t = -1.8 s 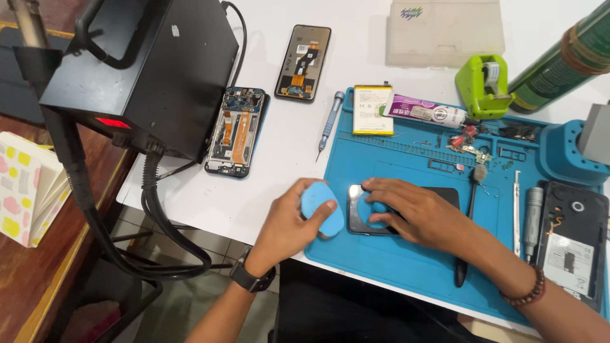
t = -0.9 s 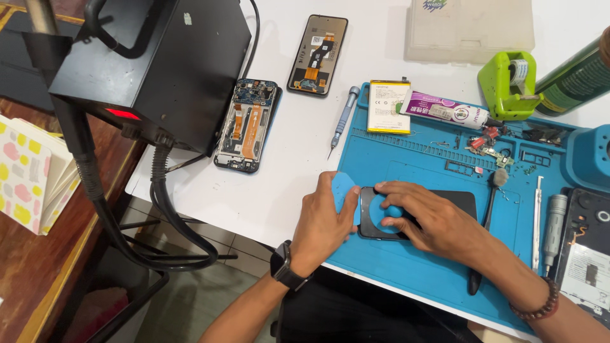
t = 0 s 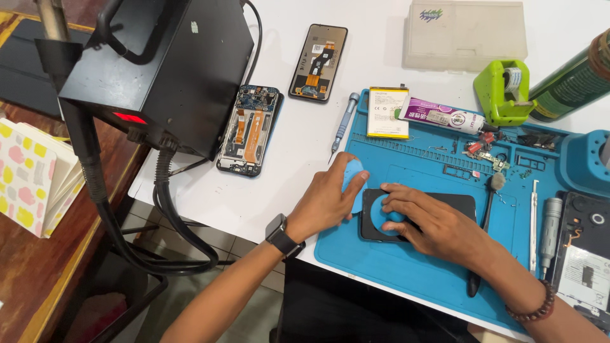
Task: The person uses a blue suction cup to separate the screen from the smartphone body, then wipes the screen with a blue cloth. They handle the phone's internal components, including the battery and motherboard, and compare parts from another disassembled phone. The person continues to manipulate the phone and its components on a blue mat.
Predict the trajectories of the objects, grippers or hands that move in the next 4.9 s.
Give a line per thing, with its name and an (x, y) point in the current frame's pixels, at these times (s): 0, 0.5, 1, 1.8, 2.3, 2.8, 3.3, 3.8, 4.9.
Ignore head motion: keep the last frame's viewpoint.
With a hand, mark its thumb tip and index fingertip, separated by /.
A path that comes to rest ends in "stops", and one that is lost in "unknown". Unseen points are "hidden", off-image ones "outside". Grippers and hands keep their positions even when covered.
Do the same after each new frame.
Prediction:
flat blue pry tool: (354, 183) (367, 179) (372, 180) (393, 173) (460, 135) (489, 162) (472, 173) (465, 182) (448, 214)
blue suction cup: (390, 215) (390, 221) (390, 223) (397, 222) (423, 175) (429, 156) (428, 149) stops
black smartphone with loose screen: (417, 217) (417, 223) (417, 224) (424, 222) (432, 189) (421, 174) (418, 170) stops
left hand: (367, 177)/(358, 166) (376, 176)/(369, 168) (377, 171)/(372, 171) (400, 168)/(391, 151) (415, 189)/(419, 178) (416, 147)/(430, 142) (439, 167)/(427, 144) (442, 172)/(424, 145) (437, 168)/(415, 142)
right hand: (385, 232)/(387, 211) (387, 236)/(389, 215) (387, 257)/(407, 192) (391, 254)/(434, 184) (414, 206)/(473, 142) (474, 162)/(473, 151) (458, 182)/(456, 176) (447, 189)/(453, 197) (423, 231)/(437, 232)

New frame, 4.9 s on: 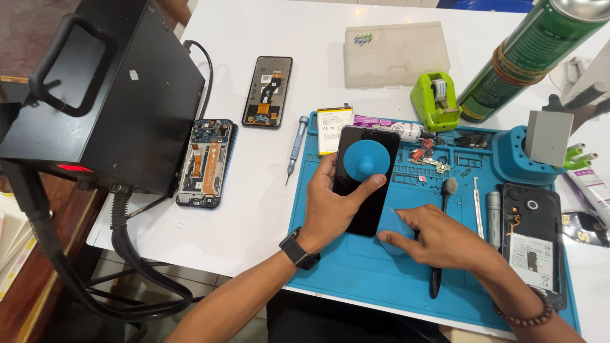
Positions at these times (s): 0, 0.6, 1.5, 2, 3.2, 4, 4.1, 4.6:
flat blue pry tool: (400, 219) (396, 217) (412, 188) (468, 164) (476, 169) stops
blue suction cup: (367, 162) (351, 159) (317, 156) (348, 165) (393, 180) (400, 196) (398, 193) (418, 191)
black smartphone with loose screen: (362, 183) (352, 181) (330, 178) (349, 192) (378, 168) (384, 177) (383, 174) (390, 181)
left hand: (380, 179)/(360, 156) (366, 174)/(353, 153) (340, 161)/(342, 137) (306, 148)/(368, 151) (353, 178)/(388, 147) (362, 200)/(390, 151) (364, 192)/(389, 147) (377, 189)/(395, 144)
right hand: (380, 238)/(395, 238) (383, 230)/(394, 218) (403, 188)/(397, 182) (458, 164)/(478, 151) (382, 194)/(394, 171) (384, 208)/(392, 172) (382, 219)/(393, 170) (384, 205)/(414, 168)

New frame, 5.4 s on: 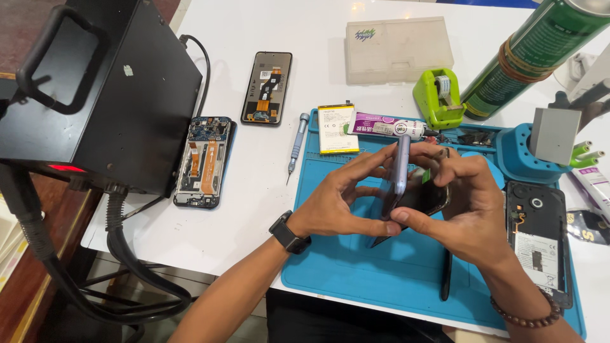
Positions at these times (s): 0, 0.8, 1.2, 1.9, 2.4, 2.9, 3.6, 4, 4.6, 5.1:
blue suction cup: hidden hidden hidden hidden hidden hidden (437, 184) (409, 176) (414, 181) (418, 180)
black smartphone with loose screen: (404, 193) (401, 196) (393, 199) (379, 197) (377, 197) (378, 194) (380, 189) (386, 202) stops
left hand: (392, 233)/(398, 146) (388, 235)/(395, 148) (380, 228)/(386, 146) (365, 207)/(359, 128) (352, 191)/(342, 121) (343, 177)/(339, 122) (362, 159)/(388, 155) (369, 161)/(409, 187) (367, 159)/(408, 187) (369, 160)/(405, 190)
right hand: (401, 216)/(439, 179) (410, 216)/(446, 189) (410, 220)/(449, 190) (429, 205)/(463, 188) (443, 195)/(481, 185) (461, 188)/(496, 175) (412, 196)/(448, 138) (386, 184)/(409, 140) (390, 183)/(424, 139) (401, 172)/(426, 140)

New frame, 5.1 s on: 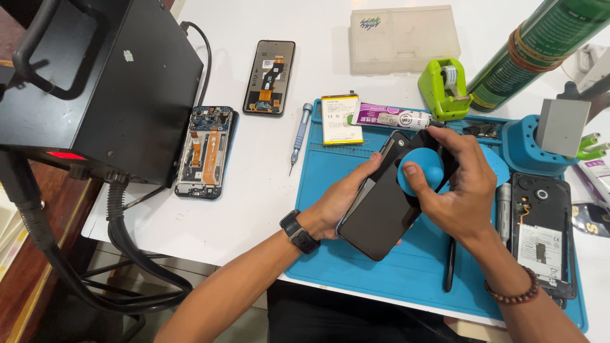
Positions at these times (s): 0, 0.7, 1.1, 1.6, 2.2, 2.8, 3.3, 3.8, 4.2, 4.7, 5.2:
blue suction cup: (423, 172) (430, 177) (428, 176) (429, 177) (422, 179) (411, 175) (413, 173) (418, 175) (433, 172) (415, 203) (412, 205)
left hand: (373, 152)/(409, 182) (376, 152)/(404, 176) (373, 156)/(407, 183) (376, 156)/(408, 190) (378, 159)/(414, 199) (376, 160)/(416, 198) (375, 157)/(414, 199) (376, 156)/(410, 197) (378, 166)/(394, 187) (358, 233)/(379, 178) (330, 227)/(346, 163)
right hand: (406, 165)/(433, 131) (414, 167)/(443, 134) (413, 164)/(439, 134) (415, 166)/(441, 134) (408, 168)/(432, 138) (395, 167)/(415, 136) (400, 161)/(417, 135) (405, 159)/(425, 138) (419, 157)/(453, 131) (394, 219)/(425, 179) (404, 237)/(406, 178)

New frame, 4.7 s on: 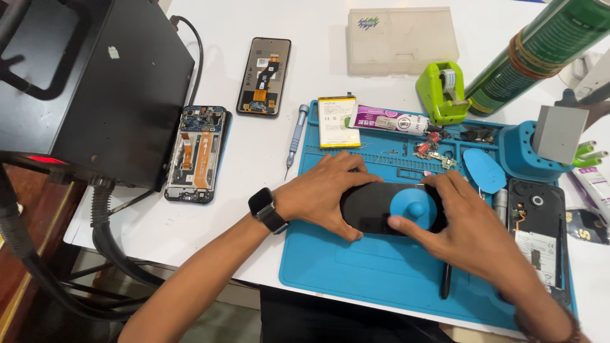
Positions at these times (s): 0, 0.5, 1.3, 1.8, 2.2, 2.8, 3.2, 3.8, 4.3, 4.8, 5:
blue suction cup: (414, 210) (410, 211) (412, 209) (411, 205) (410, 207) (408, 206) (403, 206) stops
black smartphone with loose screen: (393, 209) (384, 206) (383, 206) (384, 205) (381, 202) (378, 200) stops
left hand: (355, 240)/(377, 183) (326, 233)/(344, 168) (325, 234)/(343, 171) (326, 233)/(342, 170) (337, 231)/(341, 170) (337, 228)/(340, 169) (339, 230)/(340, 169) (334, 227)/(342, 169) stops
right hand: (392, 225)/(423, 184) (402, 243)/(403, 183) (405, 244)/(410, 185) (407, 241)/(408, 182) (397, 240)/(409, 182) (391, 237)/(391, 173) (377, 232)/(379, 174) (378, 230)/(372, 170) (365, 227)/(376, 173) stops

